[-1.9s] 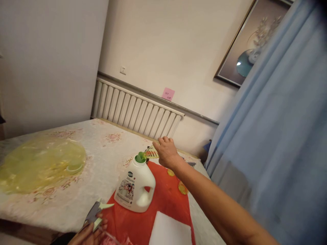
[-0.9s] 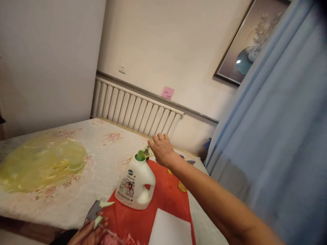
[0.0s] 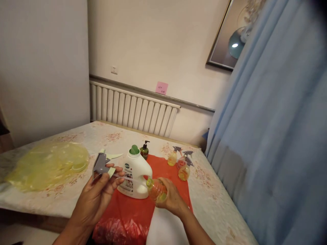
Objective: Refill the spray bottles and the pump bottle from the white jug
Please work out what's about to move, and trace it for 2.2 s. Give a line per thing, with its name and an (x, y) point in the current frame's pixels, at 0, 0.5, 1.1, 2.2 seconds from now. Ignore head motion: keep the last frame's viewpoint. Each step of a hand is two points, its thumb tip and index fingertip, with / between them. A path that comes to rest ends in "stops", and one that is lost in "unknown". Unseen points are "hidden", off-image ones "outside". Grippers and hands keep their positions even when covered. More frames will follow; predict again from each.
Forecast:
clear yellow spray bottle: (157, 191) (160, 198) (155, 201) (158, 208)
grey trigger spray head with pale green trigger: (102, 163) (116, 162) (143, 178) (155, 181)
left hand: (111, 172)/(111, 165) (126, 170)/(124, 163) (149, 185)/(151, 176) (157, 187)/(157, 179)
right hand: (157, 203)/(157, 180) (160, 212)/(160, 186) (152, 216)/(154, 189) (155, 222)/(155, 192)

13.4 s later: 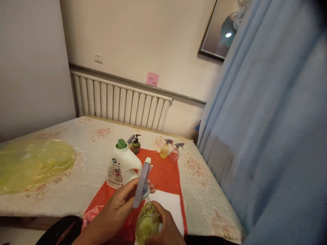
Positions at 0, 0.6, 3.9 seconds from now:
clear yellow spray bottle: (148, 224) (146, 223) (131, 142)
right hand: outside/(148, 205) outside/(147, 203) (138, 144)/(132, 134)

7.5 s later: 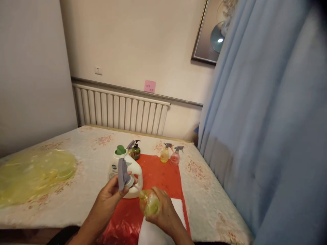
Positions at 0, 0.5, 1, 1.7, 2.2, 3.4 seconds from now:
clear yellow spray bottle: (150, 203) (146, 205) (145, 207) (145, 211) (144, 214) (148, 220)
grey trigger spray head with pale trigger: (123, 174) (134, 179) (135, 179) (138, 182) (137, 182) (148, 183)
left hand: (129, 183)/(129, 172) (139, 189)/(141, 179) (139, 190)/(141, 179) (138, 194)/(142, 183) (139, 192)/(142, 184) (146, 190)/(151, 181)
right hand: (147, 211)/(152, 188) (143, 217)/(147, 191) (140, 224)/(144, 194) (139, 227)/(143, 192) (139, 224)/(144, 193) (146, 230)/(145, 201)

